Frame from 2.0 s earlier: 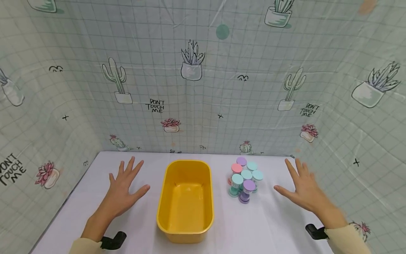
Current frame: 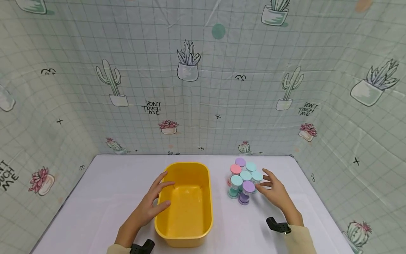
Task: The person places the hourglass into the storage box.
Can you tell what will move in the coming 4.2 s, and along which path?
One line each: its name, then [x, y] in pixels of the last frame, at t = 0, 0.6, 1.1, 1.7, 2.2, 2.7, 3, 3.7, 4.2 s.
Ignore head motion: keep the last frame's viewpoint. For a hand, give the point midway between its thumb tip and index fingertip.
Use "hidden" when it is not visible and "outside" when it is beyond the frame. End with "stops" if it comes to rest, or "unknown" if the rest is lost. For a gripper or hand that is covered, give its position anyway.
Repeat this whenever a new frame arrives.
mint green hourglass: [255, 181] [255, 181] [256, 183] [256, 182] [260, 181] [264, 171] [259, 162] [221, 153] [201, 159]
right hand: [259, 175] [255, 176] [256, 177] [255, 178] [260, 175] [263, 164] [258, 156] [221, 148] [198, 155]

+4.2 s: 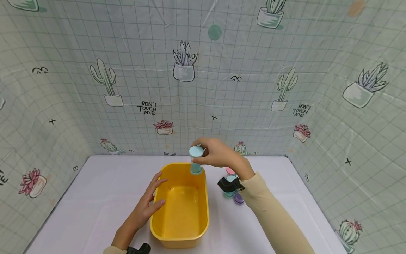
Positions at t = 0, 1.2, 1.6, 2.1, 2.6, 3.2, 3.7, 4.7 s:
mint green hourglass: [197, 160] [176, 186] stops
right hand: [194, 156] [175, 180] [174, 182] [174, 182] [175, 179] [189, 167] [224, 164] [246, 186]

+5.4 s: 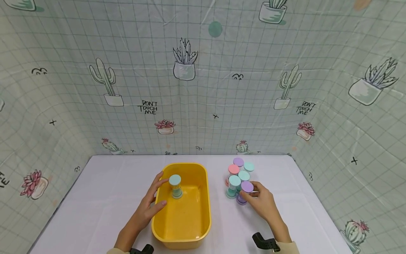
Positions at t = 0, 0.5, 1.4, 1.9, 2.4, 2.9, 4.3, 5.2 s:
purple hourglass: [244, 193] [247, 194] [258, 188] [242, 177] [213, 164] [194, 168] [188, 183] [187, 186]
right hand: [245, 187] [247, 187] [258, 181] [241, 170] [212, 161] [194, 164] [188, 179] [187, 182]

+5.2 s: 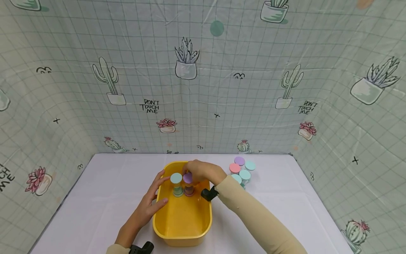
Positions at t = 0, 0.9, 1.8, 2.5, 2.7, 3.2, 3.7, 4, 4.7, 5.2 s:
mint green hourglass: [249, 169] [249, 169] [249, 169] [249, 169] [249, 169] [249, 169] [249, 169] [251, 170] [256, 171] [257, 164]
right hand: [188, 181] [190, 169] [236, 154] [252, 160] [251, 162] [248, 167] [248, 167] [249, 167] [256, 164] [257, 157]

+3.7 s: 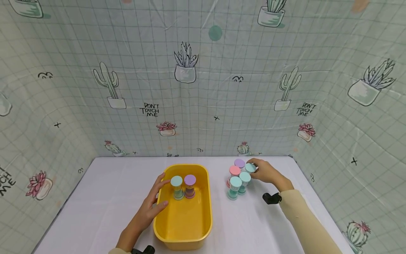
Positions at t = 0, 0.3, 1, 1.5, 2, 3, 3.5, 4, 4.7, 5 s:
mint green hourglass: [249, 171] [251, 172] [256, 173] [257, 166] [249, 159] [206, 176] [188, 186] [181, 194] [178, 201] [177, 203]
right hand: [248, 169] [249, 169] [256, 166] [257, 159] [250, 154] [206, 172] [188, 182] [181, 190] [177, 196] [177, 198]

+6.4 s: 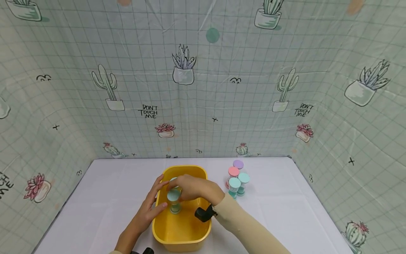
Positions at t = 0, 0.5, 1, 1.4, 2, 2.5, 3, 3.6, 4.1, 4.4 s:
mint green hourglass: [242, 183] [242, 183] [242, 183] [242, 183] [242, 183] [241, 183] [241, 184] [246, 179] [243, 175] [241, 172]
right hand: [175, 196] [191, 177] [226, 175] [244, 176] [246, 178] [244, 178] [244, 179] [250, 176] [248, 171] [245, 169]

